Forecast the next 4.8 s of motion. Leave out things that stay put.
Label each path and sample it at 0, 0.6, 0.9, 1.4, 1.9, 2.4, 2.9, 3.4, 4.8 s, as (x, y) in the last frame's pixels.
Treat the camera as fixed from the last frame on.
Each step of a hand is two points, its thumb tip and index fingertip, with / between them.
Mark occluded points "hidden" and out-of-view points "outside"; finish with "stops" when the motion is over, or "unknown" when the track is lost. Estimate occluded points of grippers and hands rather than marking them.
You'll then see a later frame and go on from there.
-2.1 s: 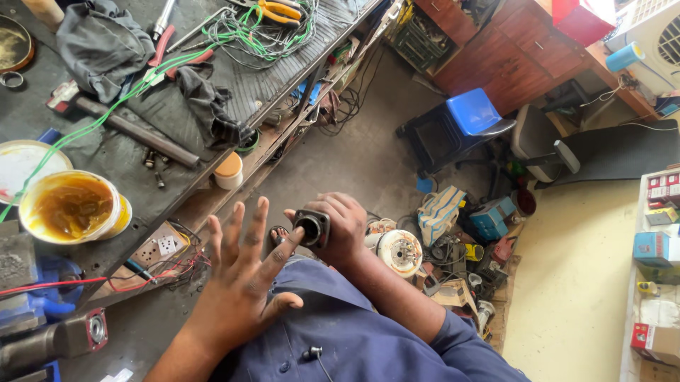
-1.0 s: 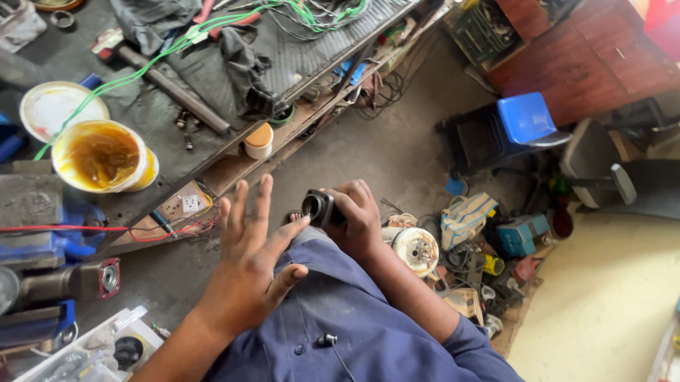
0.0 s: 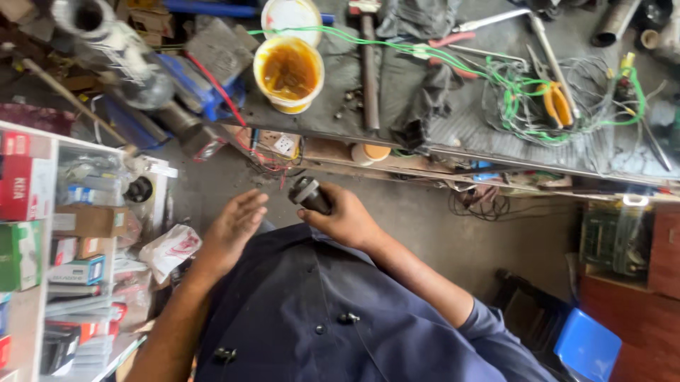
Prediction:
flanged steel cylinder: (312, 196) (259, 153) (260, 158) (308, 164) (380, 184) (386, 177) (405, 175) (406, 174) (420, 178)
left hand: (258, 213)/(261, 190) (245, 162)/(264, 160) (248, 166)/(268, 165) (296, 182)/(324, 130) (375, 196)/(380, 153) (378, 195)/(380, 160) (386, 187)/(395, 170) (385, 182)/(394, 168) (442, 158)/(404, 42)
right hand: (303, 214)/(311, 200) (249, 162)/(257, 143) (252, 172)/(262, 148) (299, 181)/(323, 147) (373, 196)/(401, 166) (384, 194)/(394, 161) (424, 171)/(382, 177) (427, 167)/(381, 173) (419, 164)/(377, 198)

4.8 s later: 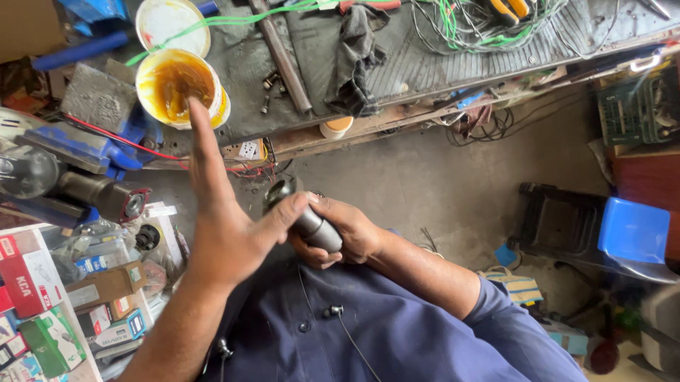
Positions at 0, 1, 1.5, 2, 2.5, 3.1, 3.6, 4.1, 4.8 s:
flanged steel cylinder: (306, 218) (315, 220) (308, 206) (302, 207) (312, 205) (315, 211) (310, 218) (275, 239) (184, 224)
left hand: (306, 198)/(193, 111) (296, 229)/(246, 140) (299, 208)/(218, 143) (291, 214)/(212, 156) (292, 214)/(187, 170) (291, 217)/(198, 172) (275, 280)/(199, 172) (144, 277)/(194, 156) (158, 258)/(214, 200)
right hand: (313, 191)/(288, 241) (323, 194)/(291, 249) (324, 198)/(291, 211) (315, 196)/(283, 212) (329, 187)/(291, 203) (335, 192)/(300, 225) (312, 246)/(306, 198) (275, 257)/(275, 212) (179, 243)/(182, 203)

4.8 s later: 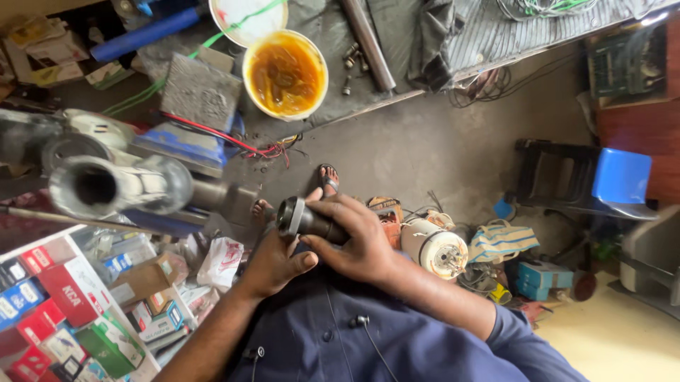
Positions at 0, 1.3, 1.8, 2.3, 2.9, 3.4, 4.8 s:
flanged steel cylinder: (310, 222) (291, 212) (302, 202) (307, 197) (302, 195) (293, 189) (316, 192)
left hand: (311, 261)/(317, 192) (293, 204)/(302, 170) (296, 199)/(306, 176) (297, 182)/(303, 191) (280, 189)/(298, 169) (286, 195)/(299, 162) (303, 168)/(310, 181)
right hand: (308, 241)/(309, 202) (291, 227)/(285, 192) (307, 216)/(299, 208) (306, 207)/(308, 214) (312, 225)/(302, 185) (313, 199)/(301, 197) (339, 216)/(321, 179)

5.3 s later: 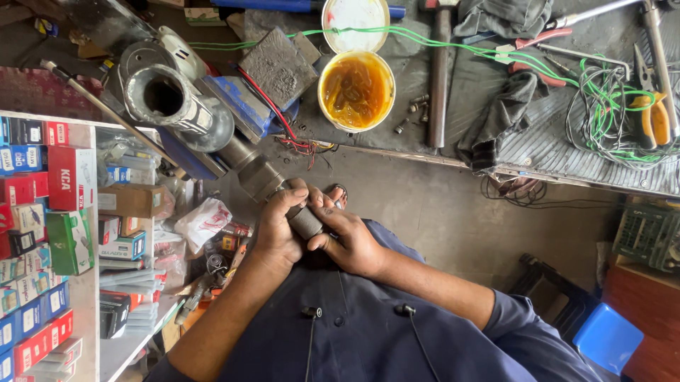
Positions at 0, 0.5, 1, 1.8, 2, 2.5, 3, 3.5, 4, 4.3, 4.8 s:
flanged steel cylinder: (300, 215) (300, 216) (289, 204) (294, 200) (297, 202) (294, 203) (298, 198) (295, 189) (298, 189) (301, 192) (287, 182)
dark steel bolt: (402, 125) (402, 125) (402, 125) (394, 132) (362, 145) (280, 181) (280, 182) (287, 169) (285, 172) (285, 174) hidden
left hand: (300, 192)/(296, 204) (298, 191)/(300, 199) (274, 200)/(294, 193) (277, 192)/(298, 189) (277, 192)/(299, 193) (278, 192)/(298, 196) (277, 191)/(295, 194) (281, 188)/(301, 184) (283, 191)/(304, 187) (282, 190)/(303, 184) (283, 186)/(300, 180)
right hand: (309, 247)/(310, 207) (310, 250)/(306, 199) (311, 248)/(341, 192) (391, 145)/(391, 132) (316, 204)/(312, 183) (294, 199)/(287, 183) (286, 196)/(291, 181) (285, 184)/(296, 175) (285, 180)/(301, 171) (283, 188)/(296, 176) (285, 180)/(293, 179)

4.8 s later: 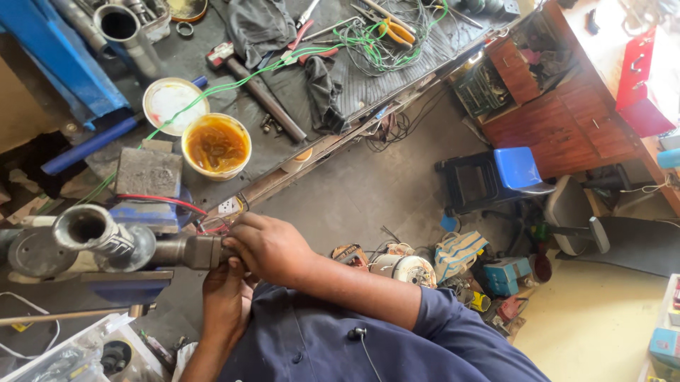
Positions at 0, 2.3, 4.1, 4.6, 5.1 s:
right hand: (229, 247)/(235, 242) (343, 182)/(337, 178) unknown

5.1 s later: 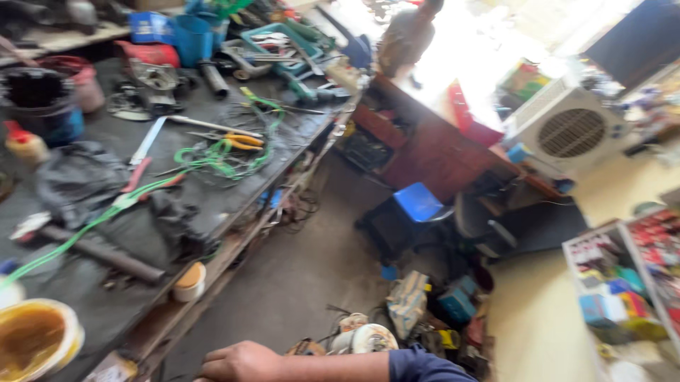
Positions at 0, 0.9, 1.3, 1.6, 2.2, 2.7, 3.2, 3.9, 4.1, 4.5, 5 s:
long steel hex key: hidden outside outside outside outside outside outside (209, 329) (243, 275) (283, 229) (228, 315)
dark steel bolt: hidden (101, 283) (101, 283) (101, 283) (101, 283) (101, 283) (101, 283) (101, 283) (101, 283) (143, 307) (196, 338)
right hand: outside/(200, 378) (197, 379)/outside outside outside outside outside outside (247, 315)/(245, 331) (269, 272)/(266, 287) (280, 235)/(276, 242) (256, 301)/(252, 300)

